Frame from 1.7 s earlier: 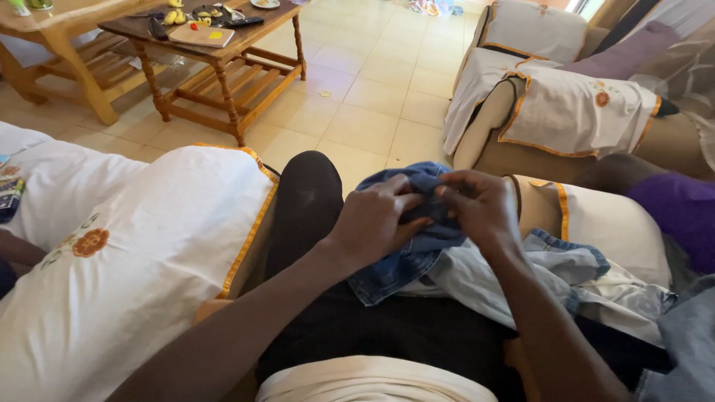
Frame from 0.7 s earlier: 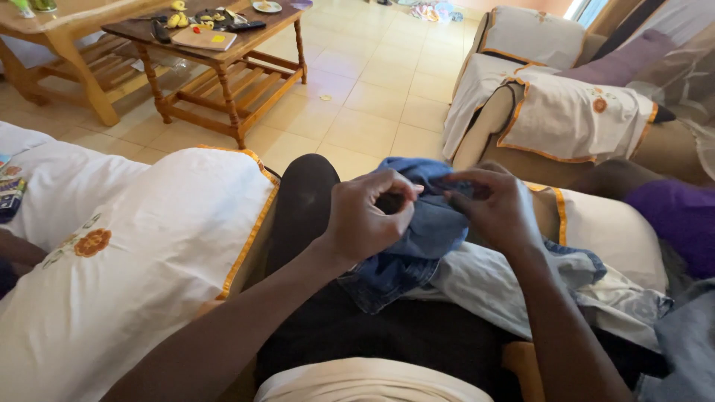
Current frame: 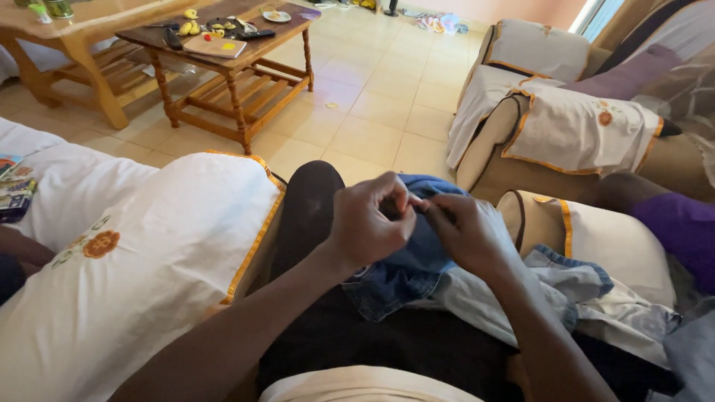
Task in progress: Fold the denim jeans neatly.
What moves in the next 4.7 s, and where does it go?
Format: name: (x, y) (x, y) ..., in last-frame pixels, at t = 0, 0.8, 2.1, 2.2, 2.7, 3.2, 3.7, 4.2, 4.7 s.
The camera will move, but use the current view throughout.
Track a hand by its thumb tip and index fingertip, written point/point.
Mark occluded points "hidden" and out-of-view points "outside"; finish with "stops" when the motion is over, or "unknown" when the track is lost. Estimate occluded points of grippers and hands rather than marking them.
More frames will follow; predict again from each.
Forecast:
blue denim jeans: (420, 257) (433, 240) (401, 247) (401, 246) (413, 238) (415, 243) (411, 240) (402, 231) (404, 253)
left hand: (412, 206)/(399, 211) (439, 215)/(419, 181) (389, 184)/(407, 174) (389, 184)/(406, 177) (411, 210)/(395, 199) (440, 177)/(451, 142) (432, 183)/(411, 186) (416, 128)/(404, 140) (435, 172)/(425, 180)
right hand: (424, 206)/(424, 217) (474, 176)/(480, 181) (415, 206)/(411, 197) (415, 218)/(407, 203) (443, 194)/(447, 163) (458, 167)/(473, 151) (435, 174)/(446, 155) (434, 200)/(442, 163) (431, 213)/(424, 192)

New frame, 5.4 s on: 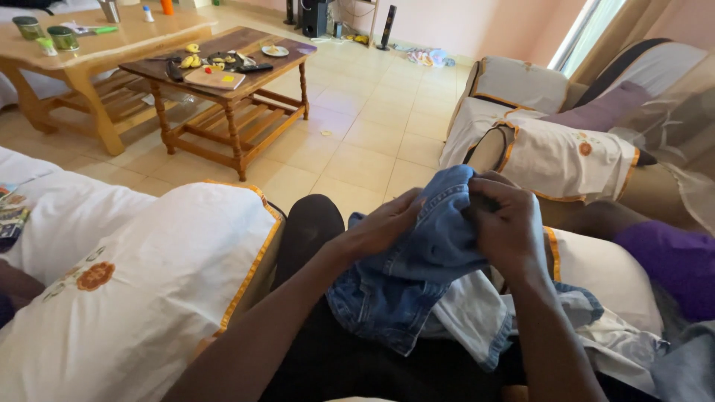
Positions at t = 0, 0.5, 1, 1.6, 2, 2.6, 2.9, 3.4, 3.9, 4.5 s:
blue denim jeans: (419, 257) (423, 264) (405, 245) (388, 234) (384, 230) (426, 257) (422, 261) (424, 265) (434, 253) (421, 269)
left hand: (440, 192)/(437, 185) (419, 197)/(432, 207) (406, 165)/(411, 175) (371, 152)/(376, 154) (348, 141)/(350, 138) (428, 192)/(431, 203) (428, 190)/(432, 203) (410, 170)/(433, 172) (416, 185)/(389, 204) (434, 203)/(424, 225)
right hand: (458, 202)/(449, 195) (509, 186)/(508, 165) (470, 219)/(468, 178) (443, 229)/(445, 219) (474, 275)/(465, 254) (483, 186)/(477, 191) (465, 225)/(462, 202) (487, 224)/(490, 224) (532, 222)/(575, 224) (455, 252)/(451, 235)

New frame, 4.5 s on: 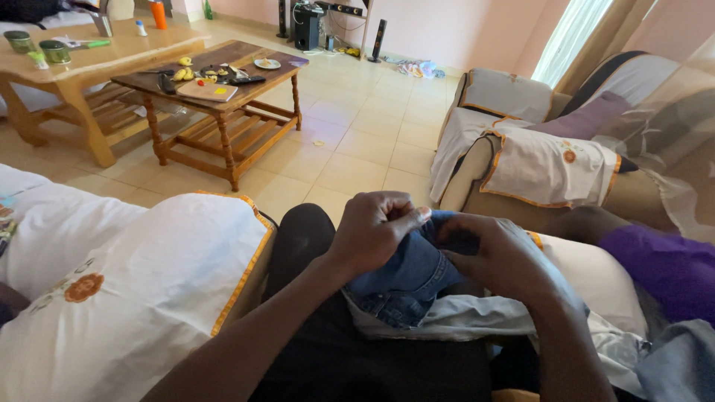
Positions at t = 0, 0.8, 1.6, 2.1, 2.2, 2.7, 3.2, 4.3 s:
blue denim jeans: (411, 274) (421, 268) (414, 267) (426, 265) (426, 268) (425, 254) (423, 272) (416, 245)
left hand: (422, 209)/(413, 230) (435, 225)/(440, 214) (405, 213)/(411, 206) (441, 240)/(433, 215) (434, 241)/(429, 218) (429, 220)/(424, 209) (432, 228)/(445, 220) (405, 186)/(379, 216)
right hand: (444, 256)/(439, 240) (470, 229)/(483, 213) (434, 251)/(439, 234) (447, 229)/(464, 227) (450, 230)/(471, 228) (490, 218)/(479, 210) (440, 242)/(455, 259) (484, 214)/(482, 190)

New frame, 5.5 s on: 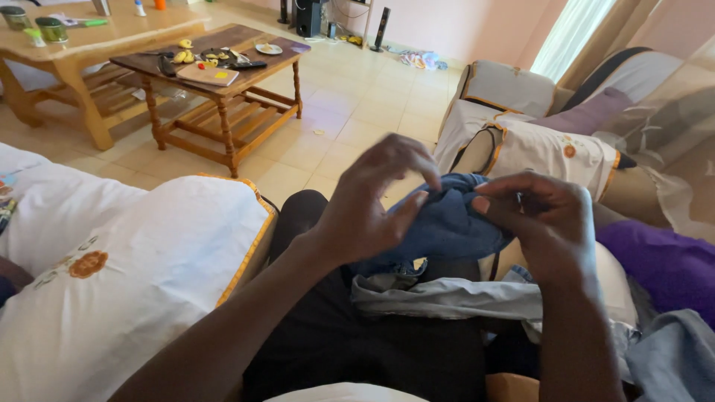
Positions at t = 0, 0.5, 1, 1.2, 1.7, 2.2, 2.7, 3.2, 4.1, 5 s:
blue denim jeans: (441, 234) (444, 227) (441, 242) (436, 241) (439, 237) (433, 215) (406, 226) (390, 249) (388, 261) (396, 267)
left hand: (423, 185)/(434, 187) (432, 199)/(429, 195) (433, 204)/(429, 199) (427, 197)/(419, 193) (437, 206)/(431, 202) (417, 172)/(414, 165) (391, 157)/(395, 161) (367, 188)/(365, 205) (375, 231)/(369, 233) (388, 236)/(376, 236)
right hand: (475, 203)/(483, 192) (548, 194)/(571, 182) (480, 214)/(475, 207) (466, 235)/(466, 217) (491, 209)/(492, 200) (549, 173)/(556, 163) (452, 203)/(448, 193) (406, 242)/(397, 230) (395, 258)/(399, 236) (399, 261)/(404, 247)

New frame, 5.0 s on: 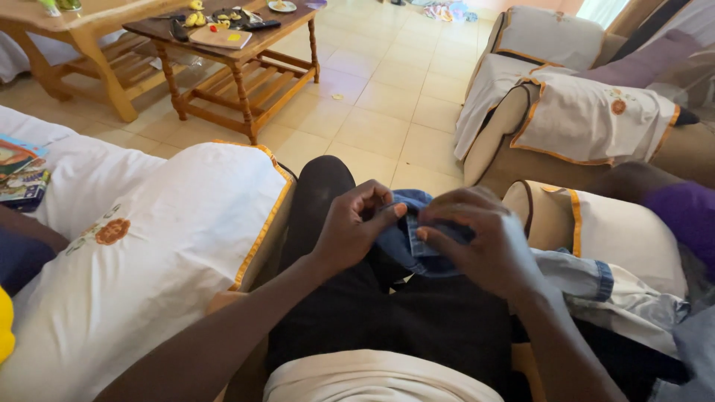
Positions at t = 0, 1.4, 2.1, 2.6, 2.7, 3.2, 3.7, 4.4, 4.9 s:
blue denim jeans: (413, 240) (402, 240) (435, 225) (434, 219) (435, 219) (418, 206) (419, 219) (429, 150) (417, 198)
left hand: (405, 208)/(392, 208) (390, 194)/(383, 199) (387, 185)/(387, 199) (381, 177)/(387, 199) (387, 178)/(391, 200) (358, 161)/(344, 195) (385, 166)/(391, 186) (414, 195)/(399, 206) (453, 222)/(436, 186)
right hand: (416, 234)/(422, 220) (432, 243)/(432, 226) (521, 168)/(510, 182) (504, 183)/(502, 180) (505, 176)/(503, 177) (533, 290)/(518, 261) (415, 265)/(435, 199) (466, 216)/(485, 153) (435, 186)/(441, 177)

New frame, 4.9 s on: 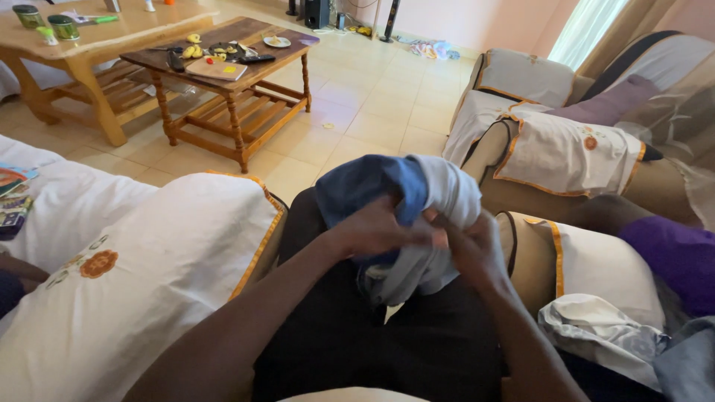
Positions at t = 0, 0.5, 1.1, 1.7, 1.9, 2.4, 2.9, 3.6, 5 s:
blue denim jeans: (408, 218) (395, 202) (402, 249) (415, 248) (423, 257) (433, 259) (422, 262) (404, 245) (394, 268)
left hand: (442, 239)/(425, 207) (395, 147)/(392, 139) (403, 205)/(384, 215) (384, 194)/(360, 198) (380, 225)/(344, 163) (395, 179)/(403, 192) (394, 174)/(384, 162) (369, 152)/(351, 150) (385, 185)/(384, 194)
right hand: (425, 207)/(430, 199) (419, 260)/(418, 239) (447, 194)/(465, 186) (457, 205)/(459, 182) (482, 197)/(470, 187) (515, 184)/(506, 184) (513, 168)/(519, 158) (437, 207)/(449, 200) (394, 220)/(407, 213)

